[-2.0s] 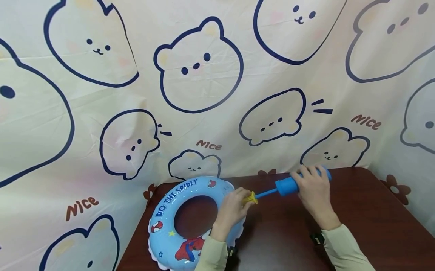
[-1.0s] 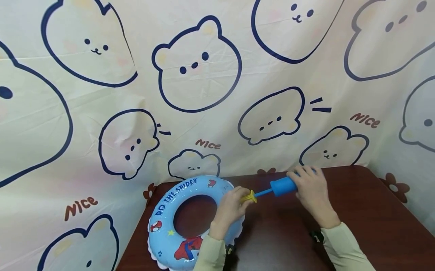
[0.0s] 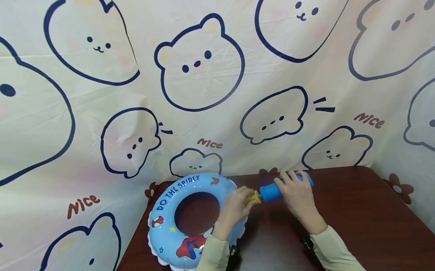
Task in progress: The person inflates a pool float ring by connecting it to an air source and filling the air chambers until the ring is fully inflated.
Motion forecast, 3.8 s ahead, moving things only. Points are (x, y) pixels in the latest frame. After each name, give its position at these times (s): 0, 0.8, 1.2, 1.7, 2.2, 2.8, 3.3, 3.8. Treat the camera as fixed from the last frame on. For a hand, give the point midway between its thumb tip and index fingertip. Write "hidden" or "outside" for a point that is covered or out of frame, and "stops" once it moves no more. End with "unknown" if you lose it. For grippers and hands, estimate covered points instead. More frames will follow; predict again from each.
left hand: (252, 198) (245, 197) (226, 204) (225, 205) (226, 206) stops
right hand: (274, 186) (269, 187) (267, 187) (253, 194) (251, 198) (250, 198) (252, 198) (255, 200)

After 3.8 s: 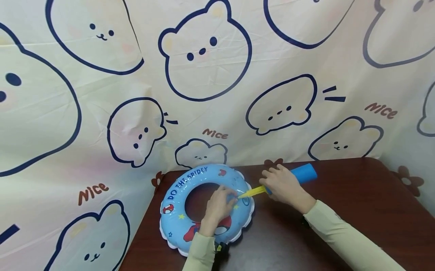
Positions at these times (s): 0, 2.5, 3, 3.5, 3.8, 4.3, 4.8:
blue hand pump with yellow nozzle: (283, 181) (368, 198) (364, 198) (367, 197) (369, 196) (369, 197) (352, 195)
right hand: (260, 191) (355, 188) (354, 188) unknown

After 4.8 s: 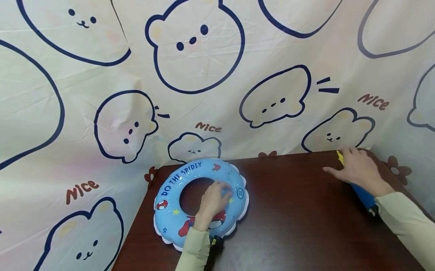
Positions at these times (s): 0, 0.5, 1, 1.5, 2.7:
right hand: (329, 162) (259, 177) (234, 187) (227, 186) (226, 199)

